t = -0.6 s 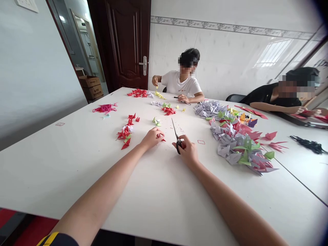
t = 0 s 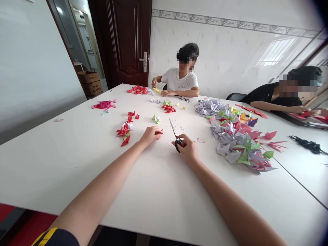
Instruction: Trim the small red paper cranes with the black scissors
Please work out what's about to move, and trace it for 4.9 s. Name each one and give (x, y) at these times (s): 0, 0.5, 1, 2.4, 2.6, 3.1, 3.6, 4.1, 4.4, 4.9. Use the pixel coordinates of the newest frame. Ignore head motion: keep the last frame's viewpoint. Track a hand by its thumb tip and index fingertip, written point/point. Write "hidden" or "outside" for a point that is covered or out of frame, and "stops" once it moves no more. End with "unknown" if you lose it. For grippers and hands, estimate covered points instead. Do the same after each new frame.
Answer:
black-handled scissors: (176, 137) (172, 139) stops
small red paper crane: (159, 133) (156, 127) stops
left hand: (159, 134)/(163, 135) (158, 131)/(159, 126) (159, 130)/(157, 128) (158, 127)/(157, 126) (159, 127)/(157, 126) (159, 126)/(156, 126) (159, 126)/(156, 127) (160, 126)/(156, 127) (160, 127)/(157, 127) (157, 127)/(156, 125)

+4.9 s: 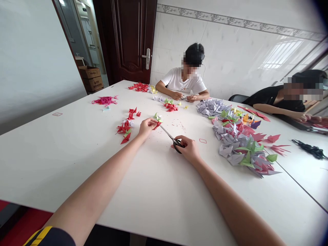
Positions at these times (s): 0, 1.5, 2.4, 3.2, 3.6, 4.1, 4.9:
left hand: (159, 125)/(157, 123) (161, 128)/(155, 124) (160, 131)/(159, 130) (163, 129)/(160, 128) (162, 127)/(160, 126) (162, 127)/(160, 125) (159, 126)/(159, 124)

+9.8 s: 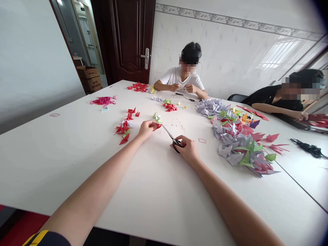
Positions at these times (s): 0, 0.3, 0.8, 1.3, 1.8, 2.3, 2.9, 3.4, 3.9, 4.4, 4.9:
left hand: (159, 126)/(159, 125) (159, 126)/(158, 125) (160, 126)/(159, 125) (161, 126)/(159, 125) (163, 127)/(159, 124) (164, 128)/(159, 124) (164, 128)/(159, 125) (164, 128)/(160, 126) stops

